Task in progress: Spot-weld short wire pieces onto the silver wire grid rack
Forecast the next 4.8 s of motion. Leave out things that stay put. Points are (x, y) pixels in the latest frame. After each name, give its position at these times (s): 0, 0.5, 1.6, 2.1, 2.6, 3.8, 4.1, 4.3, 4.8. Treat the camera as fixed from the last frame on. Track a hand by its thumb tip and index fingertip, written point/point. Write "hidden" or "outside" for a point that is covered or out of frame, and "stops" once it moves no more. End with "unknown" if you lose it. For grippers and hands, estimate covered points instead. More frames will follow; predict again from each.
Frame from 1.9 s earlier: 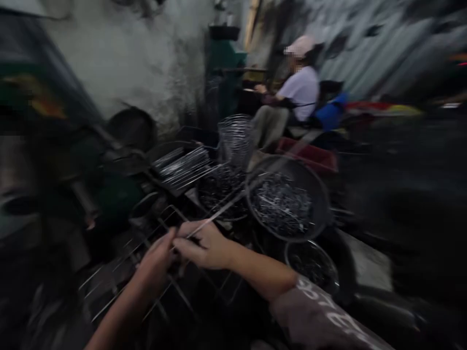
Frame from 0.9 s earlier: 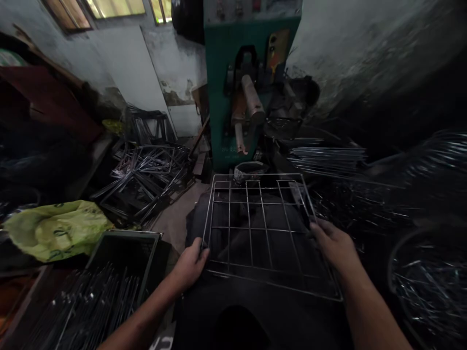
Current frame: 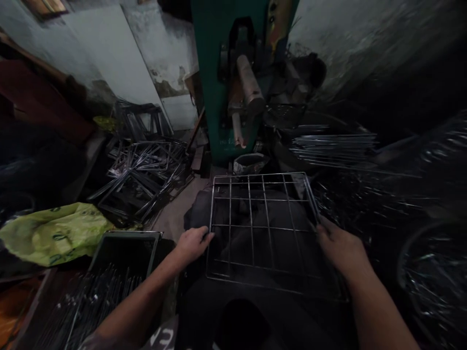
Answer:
silver wire grid rack: (264, 229) (264, 228) (250, 224) (252, 224) (263, 226) (254, 225) (254, 221) (253, 219) (246, 206)
short U-shaped wire piece: hidden hidden hidden hidden (333, 189) (251, 189) (249, 187) (246, 185) (239, 174)
left hand: (211, 234)/(206, 241) (210, 222)/(206, 228) (222, 195)/(216, 197) (215, 190)/(215, 195) (214, 190)/(216, 196) (211, 195)/(215, 197) (205, 197)/(211, 200) (201, 195)/(207, 199) (195, 185)/(203, 189)
right hand: (319, 226)/(316, 217) (316, 226)/(316, 220) (365, 221)/(363, 225) unknown

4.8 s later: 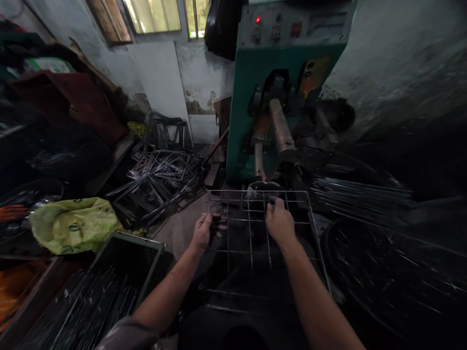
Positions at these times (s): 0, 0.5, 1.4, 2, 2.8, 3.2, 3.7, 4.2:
silver wire grid rack: (259, 245) (260, 235) (263, 231) (261, 233) (268, 234) (278, 240) (284, 245) (292, 238)
short U-shaped wire piece: (256, 208) (257, 201) (256, 199) (255, 200) (257, 197) (266, 198) (272, 202) (280, 195)
left hand: (213, 213)/(218, 216) (216, 205)/(221, 210) (216, 205)/(220, 209) (215, 204)/(220, 208) (216, 207)/(221, 211) (224, 207)/(230, 211) (229, 209)/(235, 214) (240, 201)/(243, 207)
right hand: (270, 205)/(271, 200) (269, 197)/(271, 193) (269, 197)/(269, 193) (268, 196)/(268, 192) (245, 201)/(248, 201) (253, 204)/(257, 204) (259, 208)/(264, 208) (268, 200)/(273, 200)

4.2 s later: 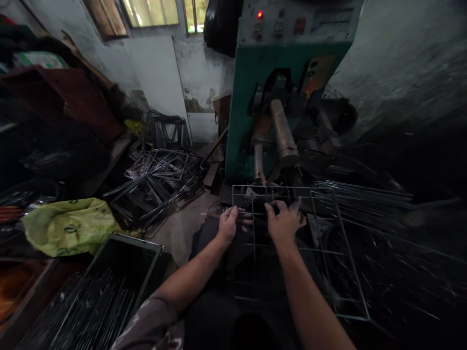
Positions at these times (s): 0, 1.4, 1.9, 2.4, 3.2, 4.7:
silver wire grid rack: (292, 245) (268, 239) (289, 249) (294, 265) (290, 265) (287, 242)
short U-shaped wire piece: (280, 199) (277, 201) (279, 204) (292, 218) (285, 217) (280, 198)
short wire piece: hidden hidden hidden hidden (279, 204) (272, 190)
left hand: (239, 207)/(242, 211) (235, 204)/(245, 209) (235, 205)/(243, 213) (238, 210)/(247, 220) (237, 213)/(246, 222) (236, 200)/(246, 209)
right hand: (268, 205)/(273, 204) outside unknown

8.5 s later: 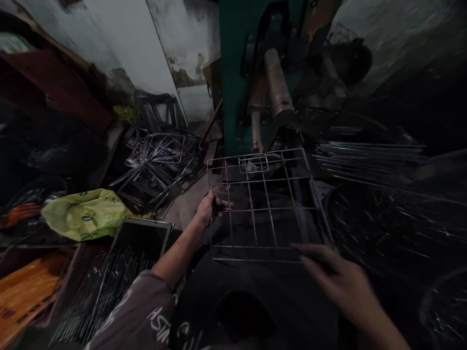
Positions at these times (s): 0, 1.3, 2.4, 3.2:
silver wire grid rack: (264, 204) (269, 209) (271, 188) (271, 186)
short U-shaped wire piece: (254, 167) (262, 169) (264, 151) (262, 152)
left hand: (213, 188)/(217, 202) (216, 185)/(219, 201) (221, 166)/(224, 181) (221, 166)/(225, 180)

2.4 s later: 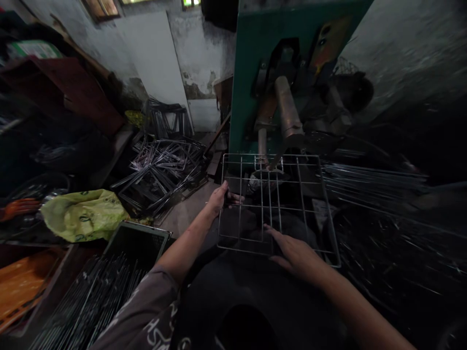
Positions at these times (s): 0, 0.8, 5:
silver wire grid rack: (276, 205) (276, 204) (264, 197)
left hand: (227, 179)/(229, 193) (227, 178)/(229, 192) (238, 209)/(239, 206)

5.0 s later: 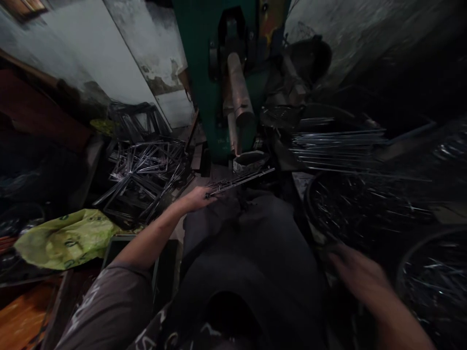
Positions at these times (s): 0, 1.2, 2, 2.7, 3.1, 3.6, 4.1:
silver wire grid rack: (239, 182) (238, 184) (236, 175) (230, 172) (229, 169) (227, 166) (227, 165)
left hand: (216, 199)/(218, 196) (213, 202)/(215, 199) (211, 198)/(211, 196) (208, 194)/(208, 193) (208, 190)/(207, 191) stops

